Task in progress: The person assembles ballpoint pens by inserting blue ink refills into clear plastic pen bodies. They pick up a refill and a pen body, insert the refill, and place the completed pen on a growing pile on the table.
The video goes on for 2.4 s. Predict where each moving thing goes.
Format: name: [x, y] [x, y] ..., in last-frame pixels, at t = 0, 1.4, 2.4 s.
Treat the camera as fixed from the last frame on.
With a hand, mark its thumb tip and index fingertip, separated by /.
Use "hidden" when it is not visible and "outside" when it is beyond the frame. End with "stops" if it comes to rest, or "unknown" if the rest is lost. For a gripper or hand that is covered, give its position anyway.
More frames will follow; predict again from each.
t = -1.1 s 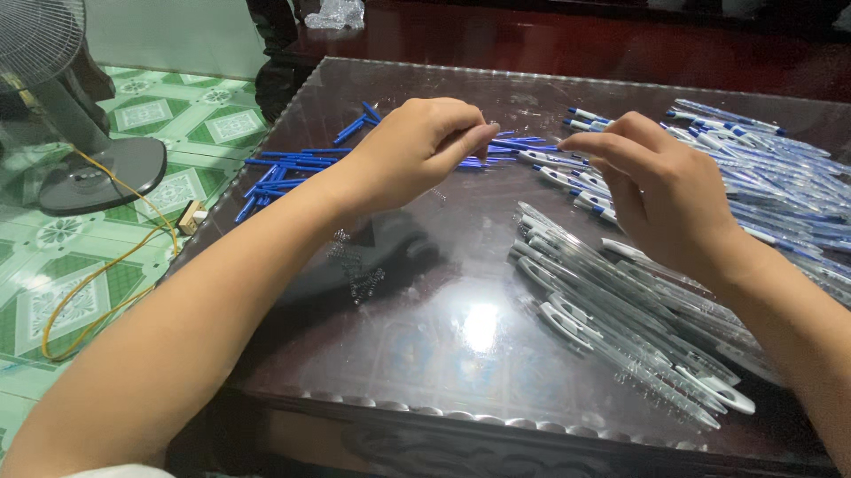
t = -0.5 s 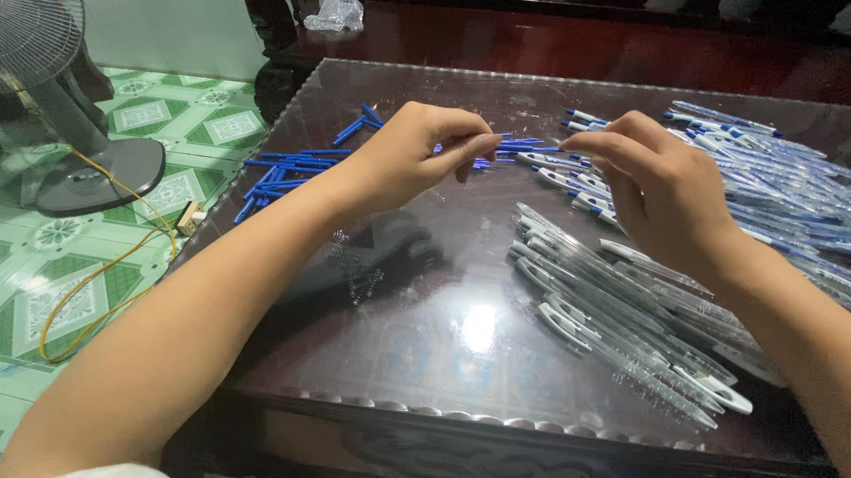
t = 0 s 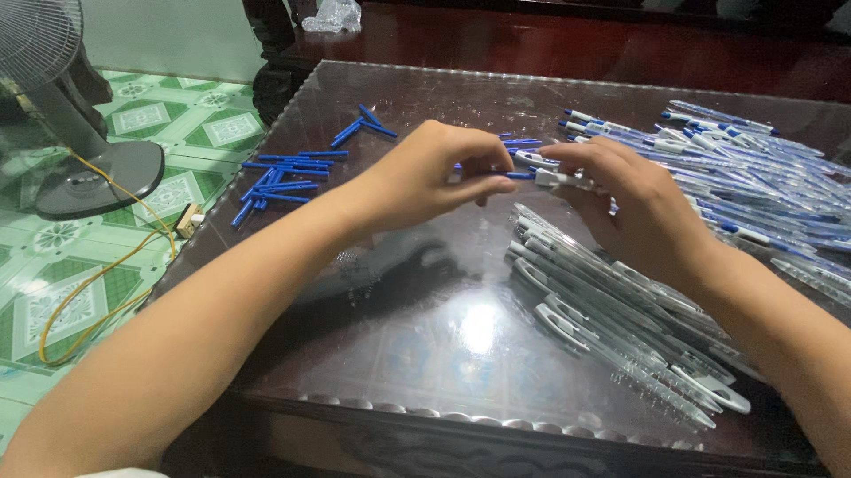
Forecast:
clear pen body with white clip: [569, 181] [632, 136] hidden
left hand: [514, 187]/[507, 184] [504, 179]/[511, 126] [436, 205]/[434, 198]
right hand: [566, 189]/[546, 158] [614, 154]/[607, 123] [590, 242]/[596, 241]

